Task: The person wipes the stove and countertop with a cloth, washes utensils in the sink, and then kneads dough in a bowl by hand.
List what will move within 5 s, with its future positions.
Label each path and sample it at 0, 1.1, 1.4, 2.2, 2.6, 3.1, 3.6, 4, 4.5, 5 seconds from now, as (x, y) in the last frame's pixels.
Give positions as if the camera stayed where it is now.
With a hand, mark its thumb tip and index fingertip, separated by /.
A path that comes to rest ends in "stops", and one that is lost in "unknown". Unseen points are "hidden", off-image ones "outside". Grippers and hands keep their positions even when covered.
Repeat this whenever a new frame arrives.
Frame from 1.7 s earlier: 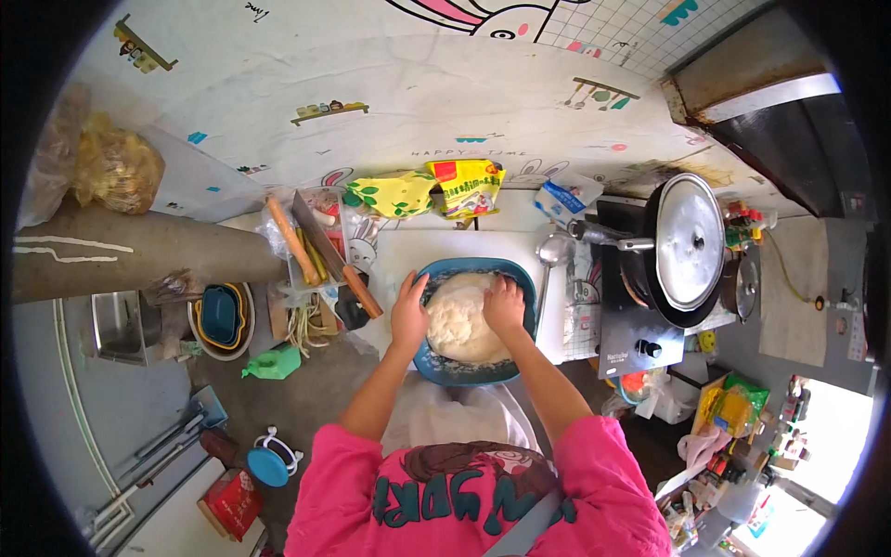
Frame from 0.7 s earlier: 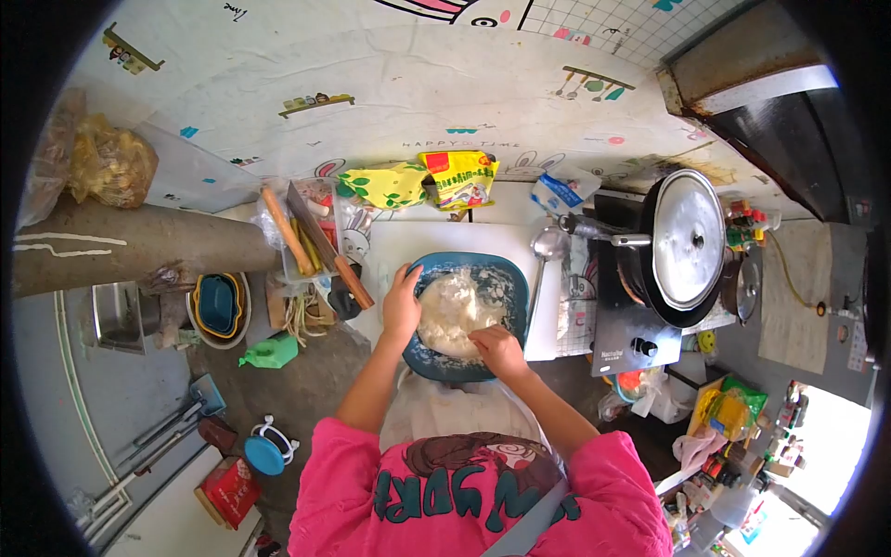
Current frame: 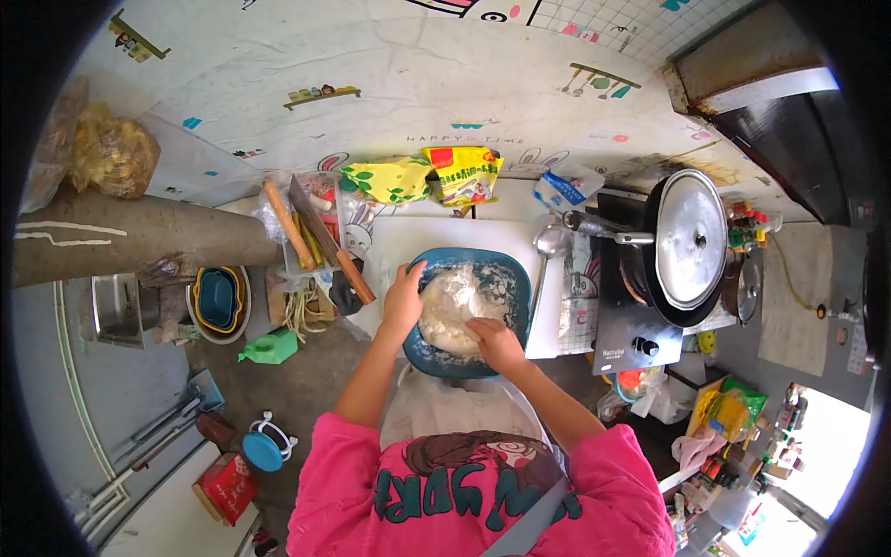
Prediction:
right hand: (484, 336)/(471, 321) (481, 312)/(471, 288) (459, 324)/(448, 312) (483, 316)/(490, 282) (480, 306)/(478, 285) (465, 343)/(462, 315) (446, 311)/(433, 277) (467, 326)/(459, 319) (471, 331)/(470, 299) (474, 289)/(494, 269)

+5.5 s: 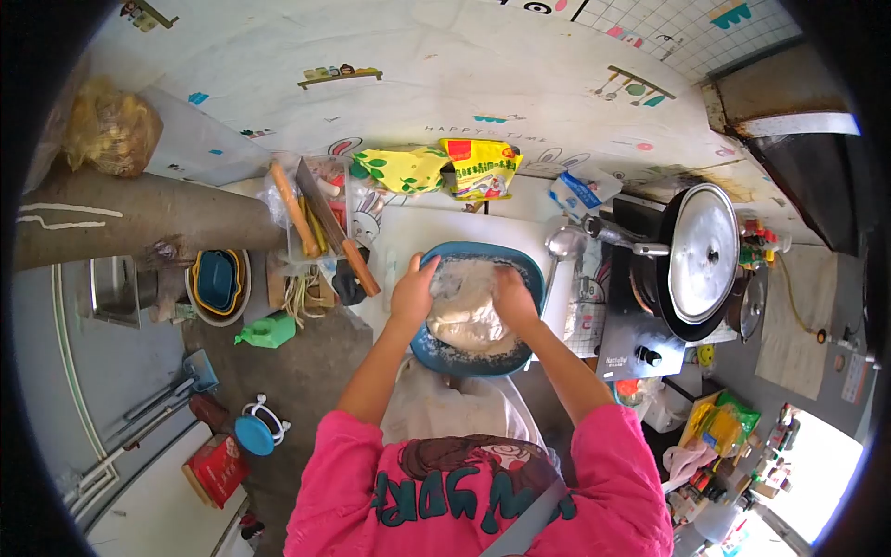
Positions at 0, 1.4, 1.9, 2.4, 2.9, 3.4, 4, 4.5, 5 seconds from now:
right hand: (489, 293)/(488, 277) (473, 297)/(476, 286) (469, 344)/(460, 323) (445, 334)/(438, 301) (487, 331)/(487, 309) (474, 272)/(483, 256) (463, 291)/(464, 279) (485, 281)/(482, 274) (494, 292)/(485, 279)

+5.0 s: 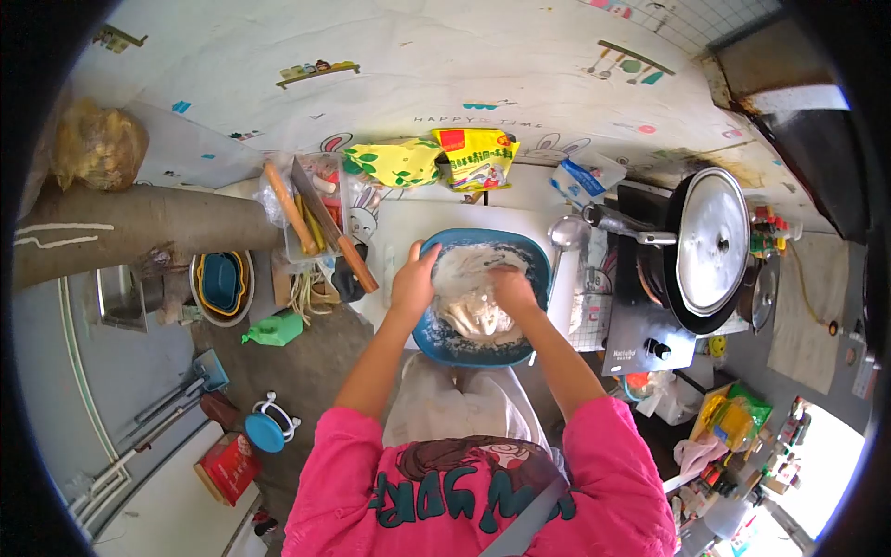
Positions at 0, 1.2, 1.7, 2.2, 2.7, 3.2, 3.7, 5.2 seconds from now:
lump of white dough: (476, 312) (479, 313) (461, 301) (466, 302) (464, 298) (455, 297) (468, 297) (504, 285)
right hand: (496, 285)/(486, 272) (485, 330)/(516, 294) (451, 318)/(478, 286) (494, 318)/(499, 309) (508, 305)/(509, 292) (450, 284)/(463, 273) (461, 309)/(487, 272) (501, 311)/(503, 283)

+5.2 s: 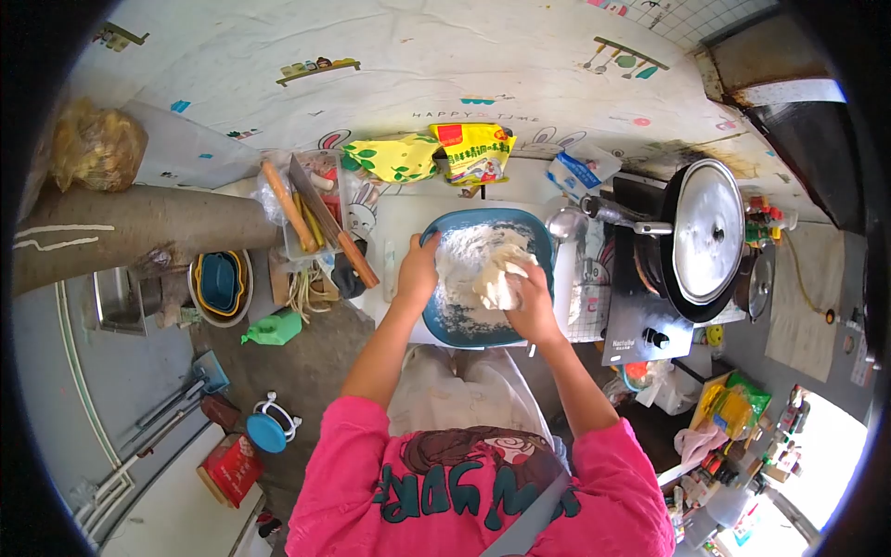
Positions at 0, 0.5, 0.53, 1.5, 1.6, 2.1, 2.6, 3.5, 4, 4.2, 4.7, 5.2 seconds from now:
lump of white dough: (504, 277) (486, 273) (486, 273) (472, 275) (469, 275) (467, 276) (469, 273) (462, 271) (463, 270) (467, 286) (458, 266) (476, 283)
left hand: (427, 264)/(438, 234) (424, 270)/(420, 228) stops
right hand: (502, 303)/(503, 274) (480, 262)/(506, 242) (473, 268)/(498, 244) (468, 253)/(481, 250) (462, 284)/(472, 273) (449, 276)/(460, 253) (491, 299)/(507, 261) (462, 272)/(463, 238) (463, 279)/(470, 253) (469, 305)/(469, 284) (455, 262)/(467, 241) (453, 295)/(454, 276)

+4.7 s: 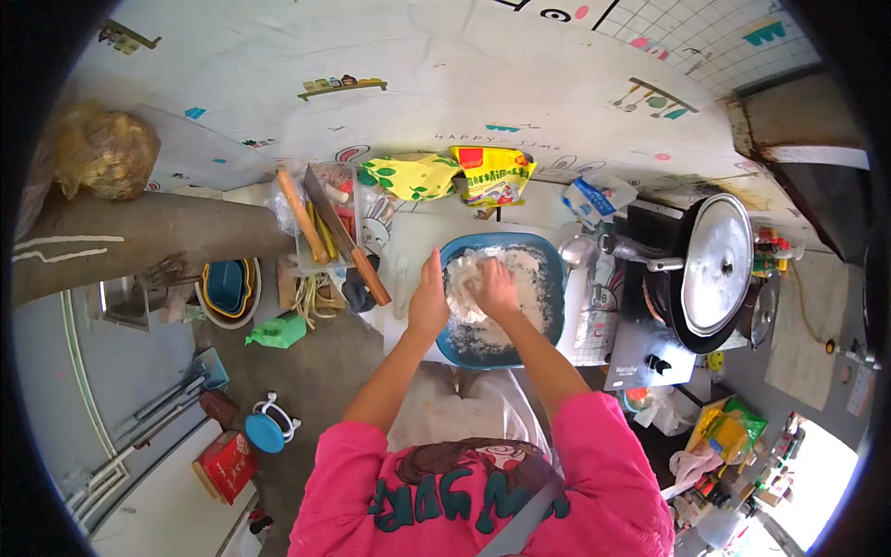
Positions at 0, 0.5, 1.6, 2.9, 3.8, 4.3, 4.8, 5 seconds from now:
lump of white dough: (471, 288) (486, 306) (478, 298) (480, 297) (488, 302) (487, 293) (498, 309) (496, 293)
right hand: (467, 284)/(481, 263) (464, 316)/(466, 297) (505, 265)/(501, 260) (466, 295)/(467, 286) (476, 330)/(472, 306) (461, 315)/(462, 296) (502, 335)/(488, 311) (482, 315)/(469, 299)

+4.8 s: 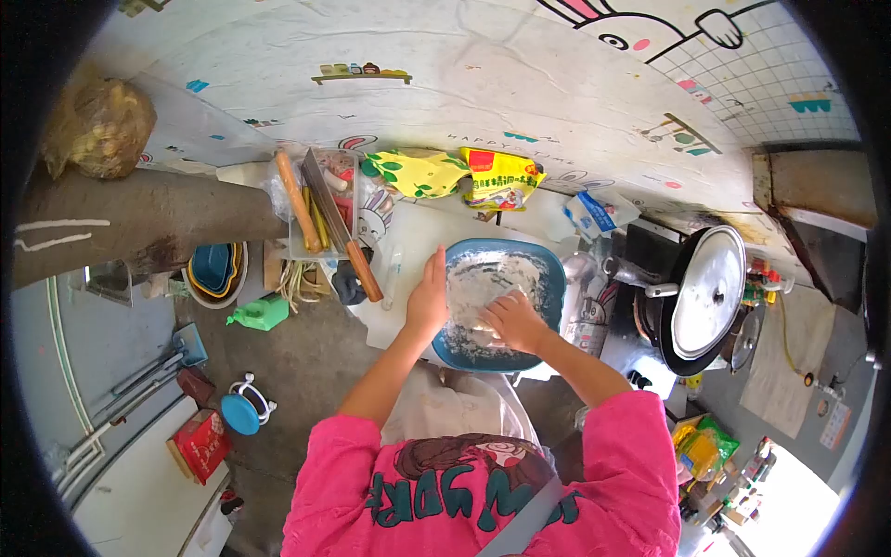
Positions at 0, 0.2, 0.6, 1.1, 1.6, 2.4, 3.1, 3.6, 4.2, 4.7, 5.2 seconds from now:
lump of white dough: (490, 315) (489, 299) (479, 297) (481, 301) (485, 300) (484, 288) stops
right hand: (492, 341)/(480, 315) (474, 320)/(462, 301) (481, 303)/(493, 276) (480, 303)/(500, 280) (507, 311)/(517, 303) (475, 278)/(479, 279) (475, 320)/(476, 320) (493, 280)/(491, 288) (500, 315)/(501, 313) (486, 326)/(481, 316) (460, 317)/(467, 319)

